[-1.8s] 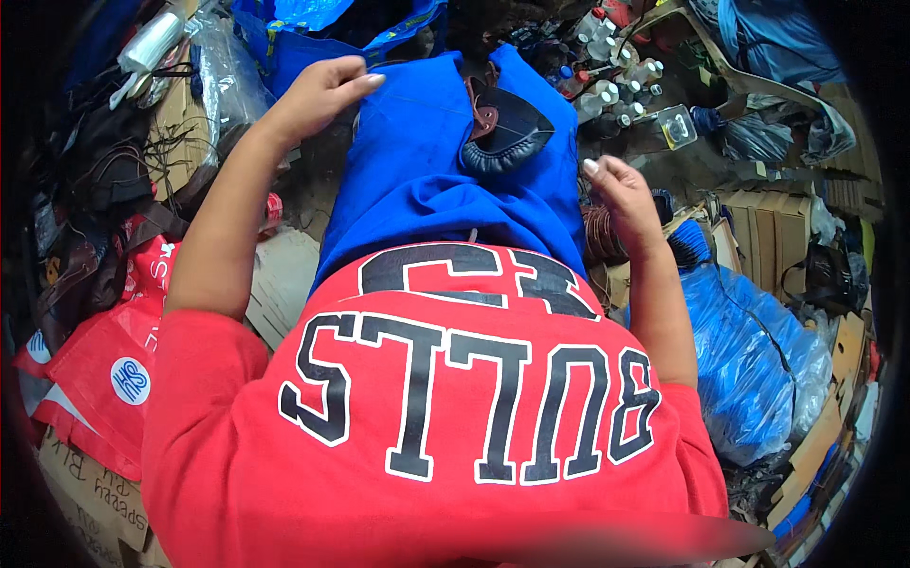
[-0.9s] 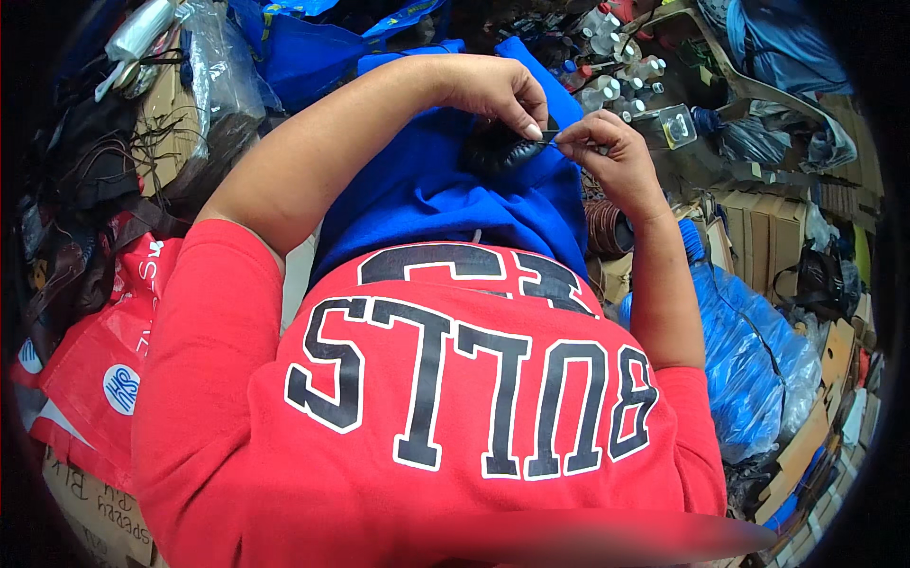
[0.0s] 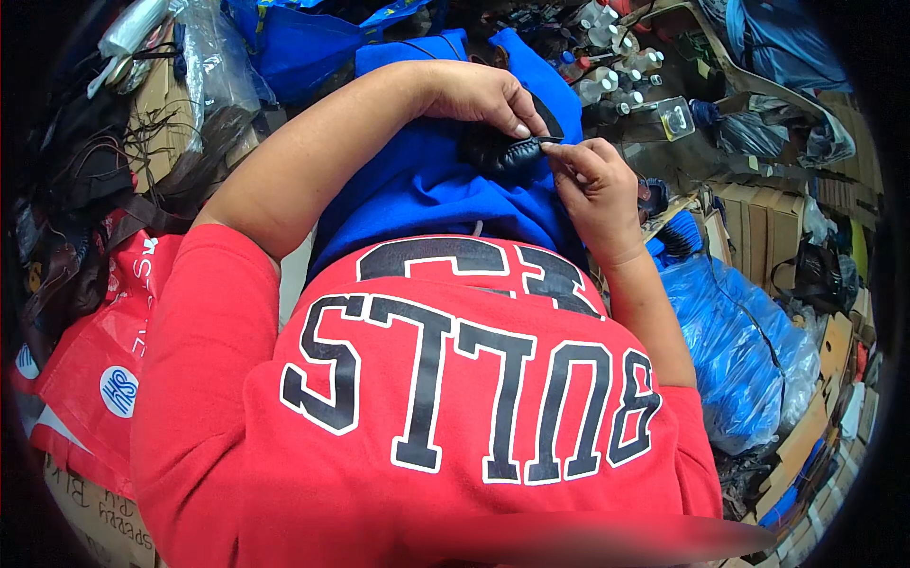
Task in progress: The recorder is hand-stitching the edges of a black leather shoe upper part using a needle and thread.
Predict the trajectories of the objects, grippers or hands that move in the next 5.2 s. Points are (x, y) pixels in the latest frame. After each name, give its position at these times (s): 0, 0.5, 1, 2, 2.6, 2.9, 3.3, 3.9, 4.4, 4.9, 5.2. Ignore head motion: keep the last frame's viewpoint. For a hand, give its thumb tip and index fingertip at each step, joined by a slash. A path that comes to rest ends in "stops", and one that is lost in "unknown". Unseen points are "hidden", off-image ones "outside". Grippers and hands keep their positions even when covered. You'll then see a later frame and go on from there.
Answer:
black leather shoe upper: (509, 145) (510, 151) (506, 154) (526, 135) (508, 116) (508, 116) (508, 116) (516, 128) (524, 128) (537, 103) (536, 114)
threaded sewing needle: (546, 139) (540, 148) (543, 133) (525, 132) hidden hidden hidden hidden hidden hidden hidden
left hand: (527, 142)/(540, 143) (524, 149)/(540, 150) (528, 143)/(540, 131) (509, 127)/(531, 114) (480, 40)/(489, 36) outside/(461, 23) (341, 57)/(345, 39) (467, 147)/(503, 98) (475, 153)/(498, 82) (481, 145)/(515, 97) (475, 112)/(480, 95)
right hand: (558, 169)/(550, 151) (570, 168)/(555, 156) (545, 161)/(541, 158) (658, 124)/(648, 145) (631, 133)/(617, 175) (648, 144)/(631, 190) (642, 188)/(646, 161) (541, 121)/(558, 127) (562, 147)/(563, 135) (568, 160)/(572, 163) (580, 170)/(582, 186)

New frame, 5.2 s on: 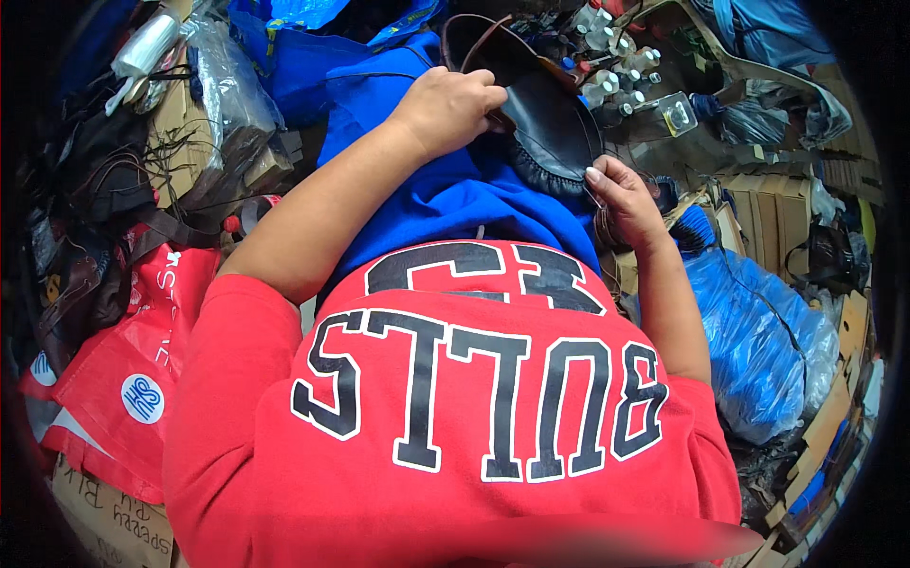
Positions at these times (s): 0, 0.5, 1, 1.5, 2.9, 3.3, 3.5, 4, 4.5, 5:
black leather shoe upper: (540, 116) (526, 115) (529, 117) (532, 126) (512, 143) (514, 144) (518, 146) (521, 141) (519, 126) (527, 130)
threaded sewing needle: hidden hidden hidden hidden hidden hidden hidden hidden (506, 145) (534, 144)
left hand: (484, 120)/(488, 104) (518, 186)/(519, 153) (509, 174)/(518, 156) (509, 185)/(514, 154) (531, 131)/(552, 135) (534, 134)/(552, 139) (539, 137)/(550, 136) (519, 125)/(539, 118) (481, 142)/(492, 138) (502, 135)/(520, 134)
right hand: (587, 169)/(591, 184) (553, 136)/(557, 145) (575, 133)/(590, 147) (579, 188)/(604, 196) (575, 169)/(566, 154) (575, 161)/(565, 147) (579, 156)/(567, 146) (566, 166)/(559, 150) (565, 188)/(552, 154) (576, 167)/(558, 153)

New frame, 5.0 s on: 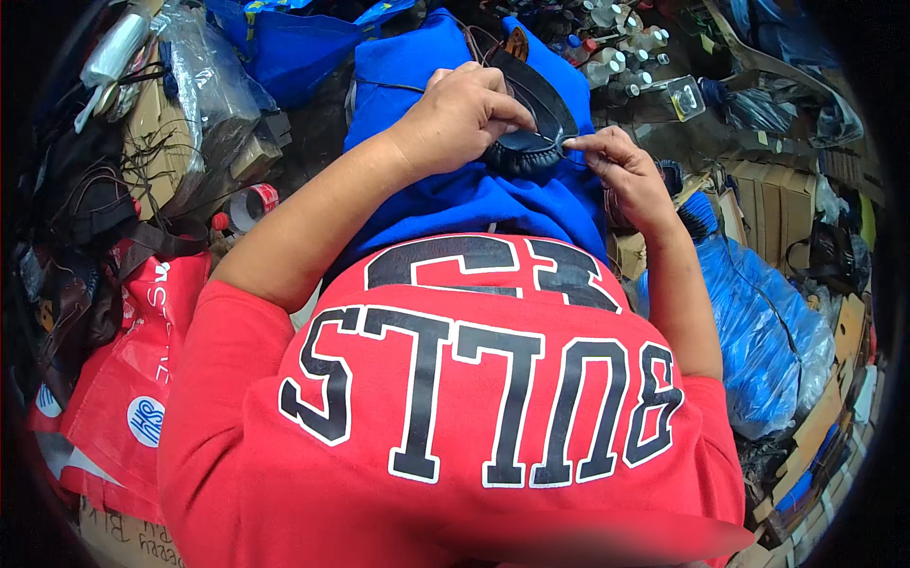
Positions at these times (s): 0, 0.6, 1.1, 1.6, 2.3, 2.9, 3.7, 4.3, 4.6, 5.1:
threaded sewing needle: (543, 136) (547, 139) (549, 139) (551, 143) (551, 143) (546, 141) (567, 146) (566, 148) (566, 148) (562, 135)
left hand: (508, 125)/(529, 126) (515, 129)/(529, 128) (514, 129)/(529, 128) (517, 134)/(533, 133) (519, 133)/(534, 132) (515, 138)/(530, 126) (548, 138)/(542, 135) (531, 123)/(534, 122) (524, 142)/(538, 131) (538, 135)/(541, 125)
right hand: (587, 161)/(568, 145) (588, 164)/(568, 145) (588, 160)/(569, 146) (589, 163)/(569, 147) (585, 169)/(567, 149) (577, 171)/(564, 145) (569, 158)/(560, 140) (580, 168)/(563, 145) (577, 167)/(562, 141) (565, 141)/(568, 138)

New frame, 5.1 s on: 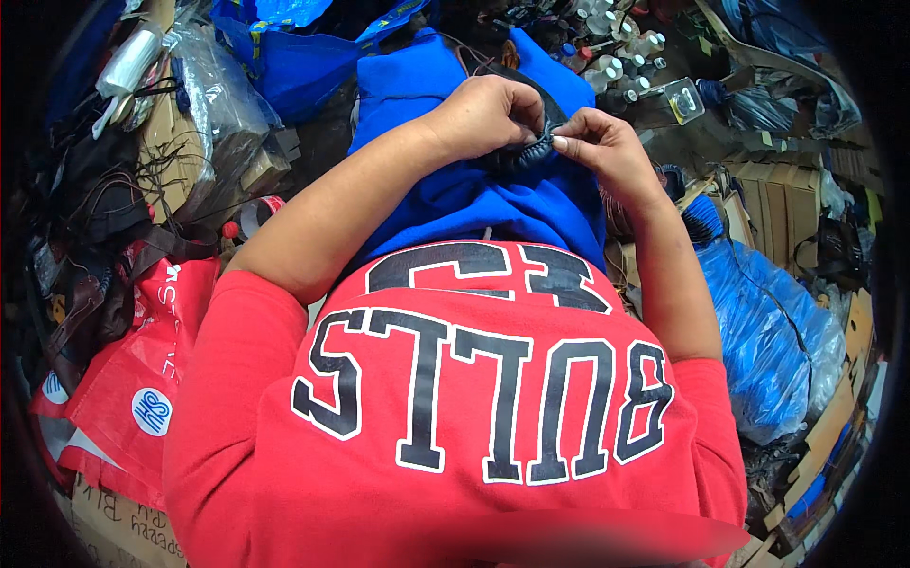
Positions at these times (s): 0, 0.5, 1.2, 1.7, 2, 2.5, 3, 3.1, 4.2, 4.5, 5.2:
black leather shoe upper: (529, 128) (516, 121) (521, 138) (516, 139) (512, 134) (511, 131) (511, 106) stops
threaded sewing needle: (550, 139) (559, 138) (581, 147) (572, 148) (566, 149) (545, 137) hidden hidden hidden hidden hidden
left hand: (527, 140)/(531, 130) (496, 129)/(486, 121) (554, 140)/(526, 128) (521, 141)/(516, 132) (511, 144)/(510, 134) (493, 129)/(492, 124) (288, 122)/(282, 120) (248, 122)/(243, 124) unknown
right hand: (554, 145)/(557, 142) (575, 149)/(580, 149) (616, 139)/(615, 141) (565, 150)/(560, 146) (573, 177)/(582, 158) (575, 151)/(564, 150) (697, 192)/(696, 189) (716, 192)/(713, 189) (761, 266)/(766, 265) (663, 188)/(667, 157) (597, 117)/(591, 119)

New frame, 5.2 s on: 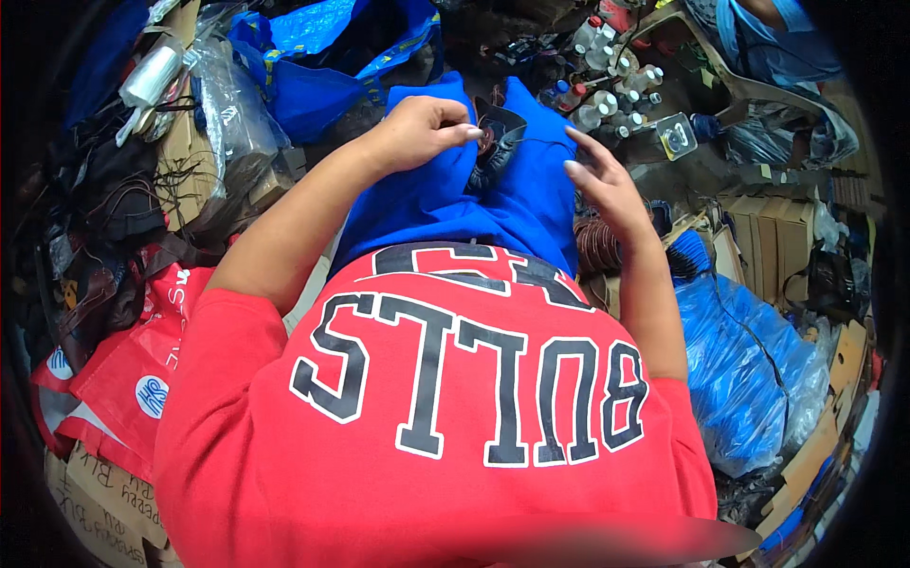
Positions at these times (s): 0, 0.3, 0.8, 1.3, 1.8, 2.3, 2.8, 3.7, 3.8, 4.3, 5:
black leather shoe upper: (496, 143) (496, 143) (505, 155) (503, 165) (502, 168) (506, 174) (503, 182) (502, 157) (502, 157) (502, 157) (516, 161)
threaded sewing needle: hidden hidden hidden (538, 155) (533, 171) (533, 185) (527, 187) hidden hidden hidden hidden
left hand: (470, 135)/(446, 142) (472, 147)/(444, 148) (492, 135)/(509, 120) (517, 166)/(519, 164) (520, 164)/(524, 162) (515, 170)/(527, 172) (500, 184)/(526, 186) (444, 98)/(444, 94) (461, 67)/(476, 81) (451, 79)/(447, 86) (506, 215)/(506, 189)
right hand: (572, 160)/(569, 161) (546, 168)/(558, 187) (587, 173)/(580, 151) (554, 169)/(550, 157) (543, 183)/(541, 171) (536, 195)/(536, 181) (549, 197)/(535, 190) (576, 154)/(579, 155) (615, 138)/(595, 140) (630, 187)/(608, 202) (541, 187)/(556, 190)

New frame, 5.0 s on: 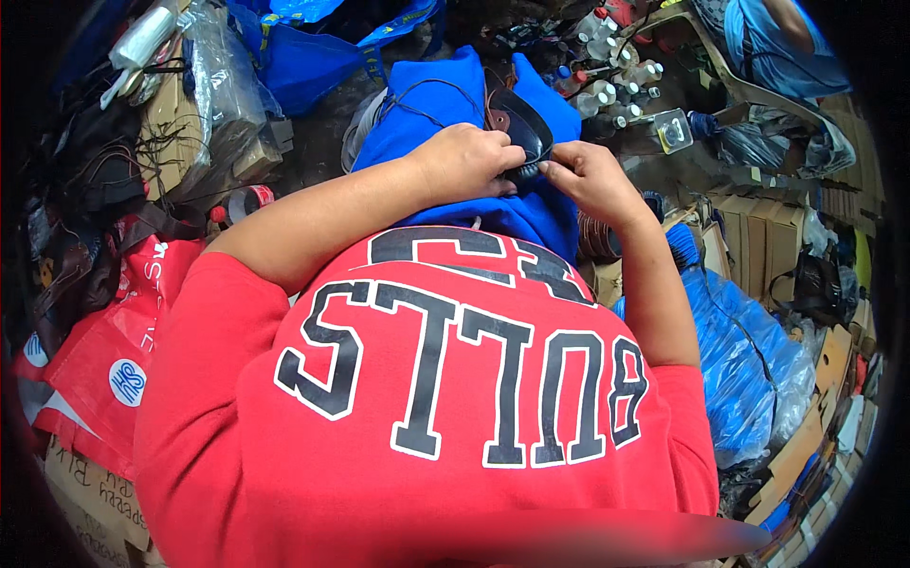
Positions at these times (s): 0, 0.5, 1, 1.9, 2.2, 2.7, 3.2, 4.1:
black leather shoe upper: (523, 136) (525, 139) (510, 153) (510, 159) (508, 158) (511, 160) (508, 158) (517, 138)
left hand: (507, 192)/(509, 165) (501, 181)/(503, 164) (541, 148)/(540, 140) (532, 152)/(542, 153) (530, 153)/(541, 154) (530, 156)/(542, 157) (529, 160)/(542, 161) (480, 149)/(496, 146)
right hand: (546, 166)/(559, 170) (568, 204)/(591, 217) (574, 186)/(566, 170) (563, 178)/(556, 165) (561, 179)/(557, 168) (566, 175)/(556, 165) (564, 176)/(552, 168) (552, 201)/(543, 178)

